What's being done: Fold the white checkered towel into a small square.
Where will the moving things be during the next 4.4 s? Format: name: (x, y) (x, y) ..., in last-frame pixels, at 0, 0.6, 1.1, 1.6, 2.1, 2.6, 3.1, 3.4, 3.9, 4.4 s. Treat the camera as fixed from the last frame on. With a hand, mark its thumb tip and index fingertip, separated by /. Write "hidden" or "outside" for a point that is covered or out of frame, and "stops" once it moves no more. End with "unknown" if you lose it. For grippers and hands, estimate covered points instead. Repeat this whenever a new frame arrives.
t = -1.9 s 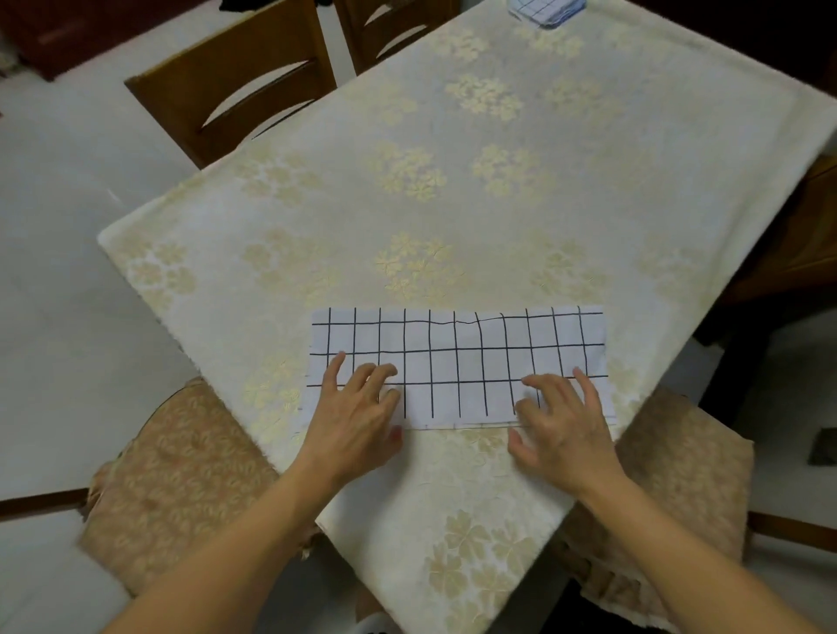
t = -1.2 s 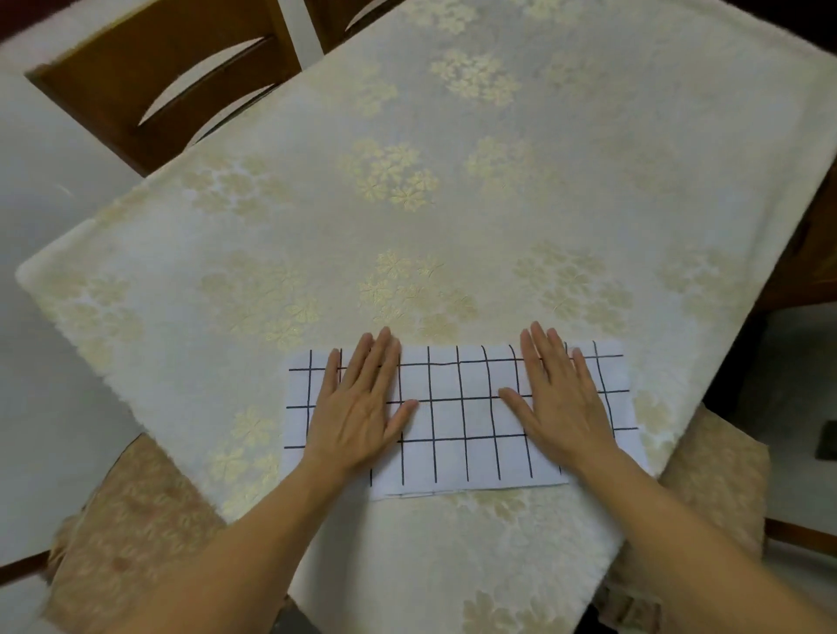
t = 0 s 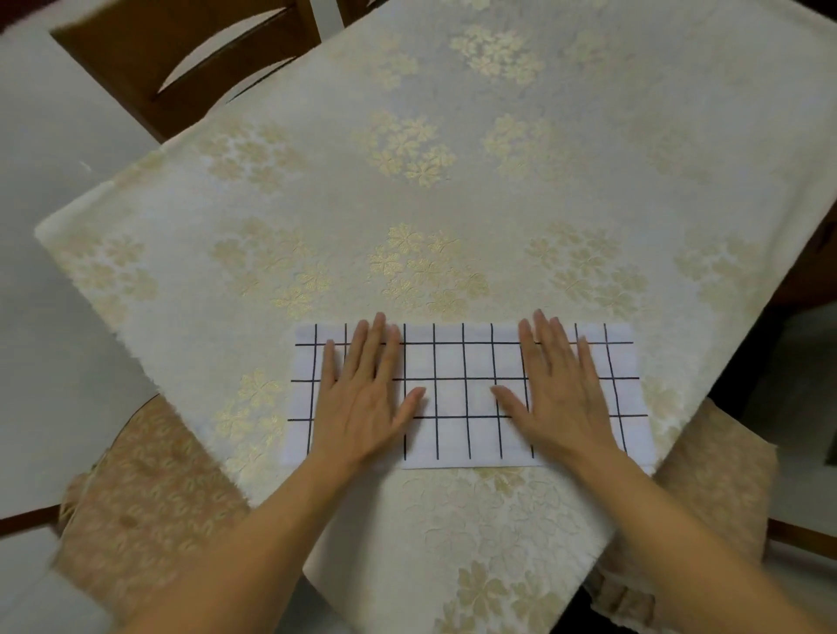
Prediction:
white checkered towel: (467, 395) (467, 395) (467, 395) (467, 395) (467, 395) (459, 394) (341, 390) (268, 384) (392, 380) (377, 388)
left hand: (417, 387)/(390, 329) (428, 377)/(404, 322) (293, 454)/(266, 440) (292, 454)/(258, 456) (293, 452)/(282, 462) (289, 449)/(279, 442) (152, 398)/(148, 401) (78, 354)/(65, 358) (345, 419)/(340, 419) (431, 451)/(422, 463)
right hand: (500, 383)/(530, 323) (464, 383)/(490, 323) (379, 365)/(353, 346) (315, 360)/(287, 366) (310, 370)/(294, 372) (304, 351)/(294, 346) (214, 273)/(214, 264) (206, 211)/(189, 195) (419, 272)/(412, 275) (472, 344)/(474, 348)

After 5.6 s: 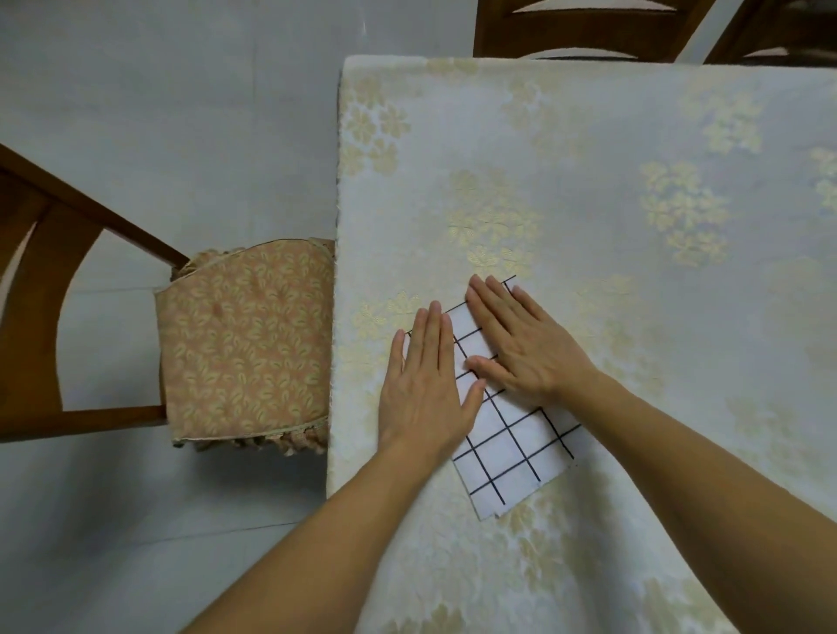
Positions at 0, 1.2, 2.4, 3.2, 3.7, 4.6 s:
white checkered towel: (485, 396) (485, 396) (513, 414) (463, 348) (482, 372) (454, 369)
left hand: (480, 374)/(437, 315) (415, 336)/(409, 318) (435, 338)/(435, 333) (411, 273)/(409, 258) (420, 386)/(422, 372) (455, 377)/(424, 319)
right hand: (470, 355)/(475, 291) (535, 305)/(524, 282) (506, 316)/(500, 307) (523, 258)/(519, 254) (548, 369)/(541, 356) (461, 364)/(478, 305)

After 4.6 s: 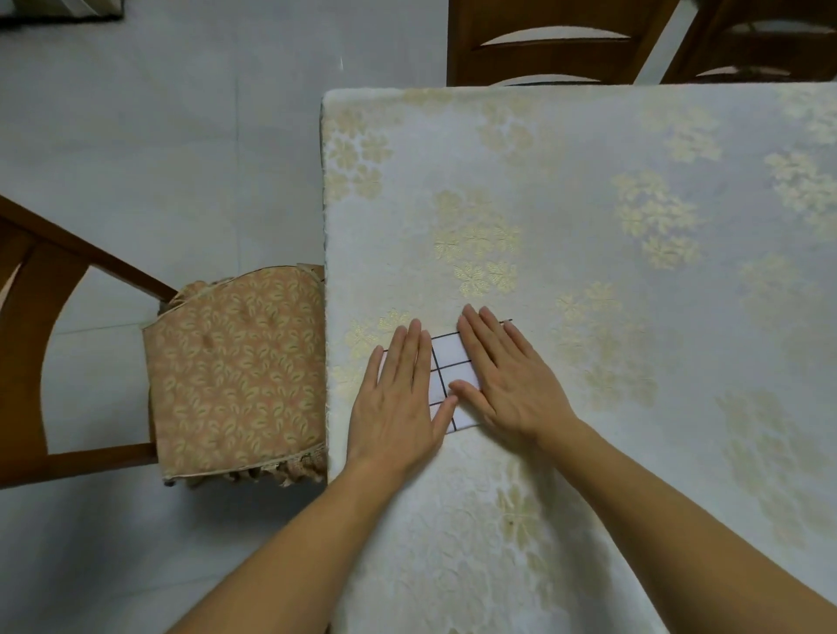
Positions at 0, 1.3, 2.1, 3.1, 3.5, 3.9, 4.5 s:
white checkered towel: (449, 382) (459, 380) (471, 387) (467, 432) (389, 603) outside outside
left hand: (450, 390)/(416, 335) (402, 403)/(366, 373) (409, 377)/(404, 395) (365, 389)/(371, 431) (250, 579)/(289, 586) outside unknown
right hand: (455, 377)/(468, 318) (532, 364)/(541, 329) (507, 355)/(535, 363) (568, 399)/(543, 435) (505, 529)/(502, 583) outside outside

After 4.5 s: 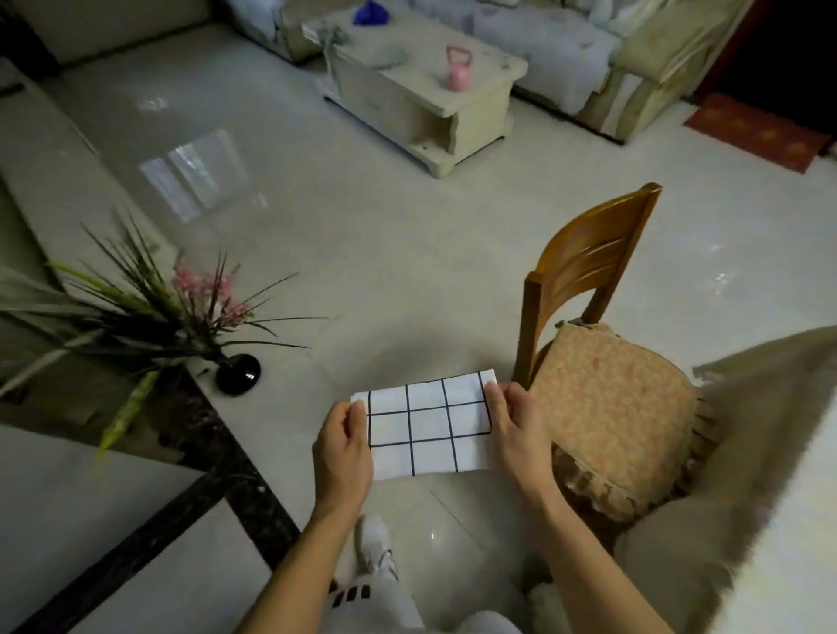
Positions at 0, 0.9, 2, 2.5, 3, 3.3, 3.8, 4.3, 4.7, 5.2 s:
white checkered towel: (426, 426) (322, 285) (457, 127) (493, 80) (570, 78) (633, 74) (701, 83) (785, 74) (829, 90) outside
left hand: (356, 404)/(362, 431) (266, 270)/(268, 285) (427, 102)/(424, 115) (474, 57)/(469, 67) (557, 55)/(550, 63) (620, 53)/(614, 57) (695, 60)/(687, 66) (786, 53)/(777, 57) outside/(829, 73) outside
right hand: (488, 386)/(479, 406) (374, 255)/(370, 277) (499, 122)/(490, 131) (532, 80)/(520, 90) (608, 84)/(596, 90) (674, 82)/(659, 85) (742, 96)/(724, 99) (826, 86)/(804, 92) outside outside

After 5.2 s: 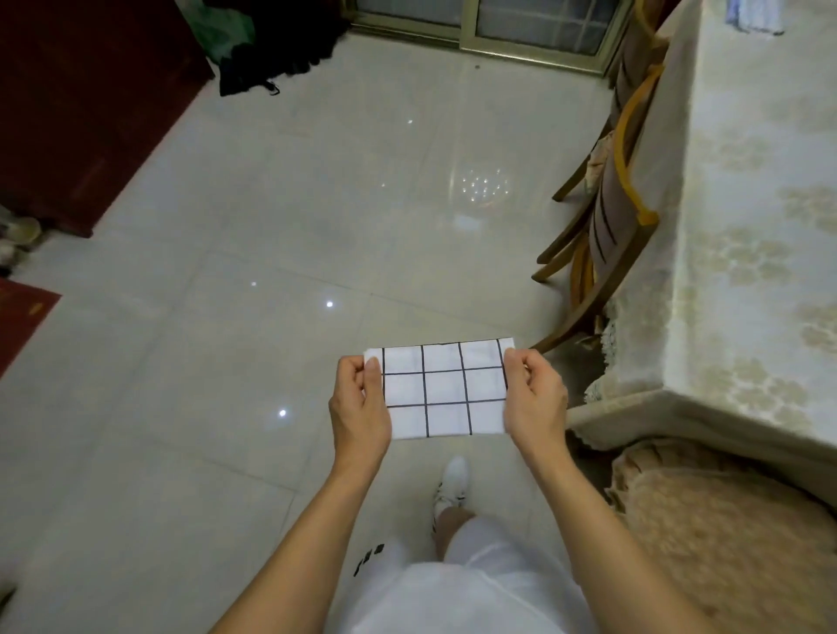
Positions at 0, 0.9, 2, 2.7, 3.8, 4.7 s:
white checkered towel: (443, 388) (483, 163) (497, 6) outside outside outside
left hand: (372, 361)/(377, 378) (431, 138)/(435, 153) outside outside outside outside
right hand: (511, 353)/(503, 377) (539, 141)/(530, 160) outside/(532, 14) outside outside outside

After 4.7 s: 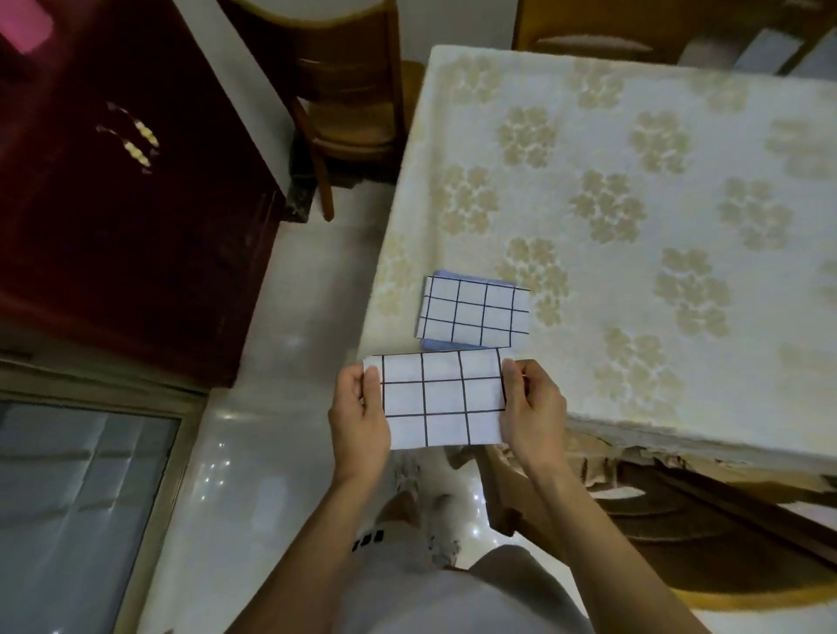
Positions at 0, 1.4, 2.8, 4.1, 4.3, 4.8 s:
white checkered towel: (442, 399) (475, 312) stops
left hand: (372, 372)/(381, 384) (429, 282)/(429, 295) (445, 319)/(442, 324) (443, 323)/(441, 332) stops
right hand: (509, 363)/(497, 382) (528, 299)/(528, 318) (520, 336)/(527, 334) (501, 346)/(501, 342) (501, 338)/(501, 342) (501, 350)/(500, 341)

